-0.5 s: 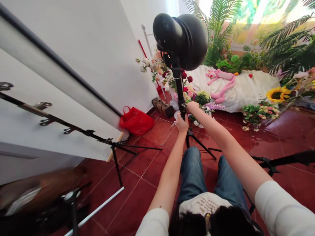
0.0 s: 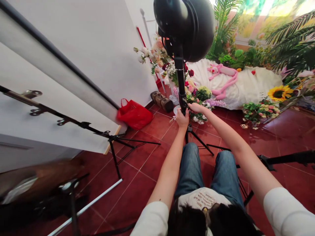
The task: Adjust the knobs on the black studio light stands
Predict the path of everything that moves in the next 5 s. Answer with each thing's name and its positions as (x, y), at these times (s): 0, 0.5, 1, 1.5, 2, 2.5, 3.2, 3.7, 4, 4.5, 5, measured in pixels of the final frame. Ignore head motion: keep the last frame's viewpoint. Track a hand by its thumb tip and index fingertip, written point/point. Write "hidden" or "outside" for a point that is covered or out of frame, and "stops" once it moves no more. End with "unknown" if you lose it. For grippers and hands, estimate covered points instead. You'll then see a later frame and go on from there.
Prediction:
black light stand with round-reflector lamp: (181, 85) (181, 88) (176, 82) (172, 73) (175, 81) (177, 84) (178, 84) (179, 84) (178, 84) (180, 85) (194, 92)
right hand: (184, 105)/(187, 108) (183, 111)/(183, 106) (179, 103)/(182, 101) (179, 84)/(178, 77) (176, 96)/(180, 88) (192, 102)/(187, 101) (187, 103)/(189, 101) (186, 105)/(185, 106) (191, 105)/(188, 104) (187, 103)/(192, 104) (215, 133)/(216, 135)

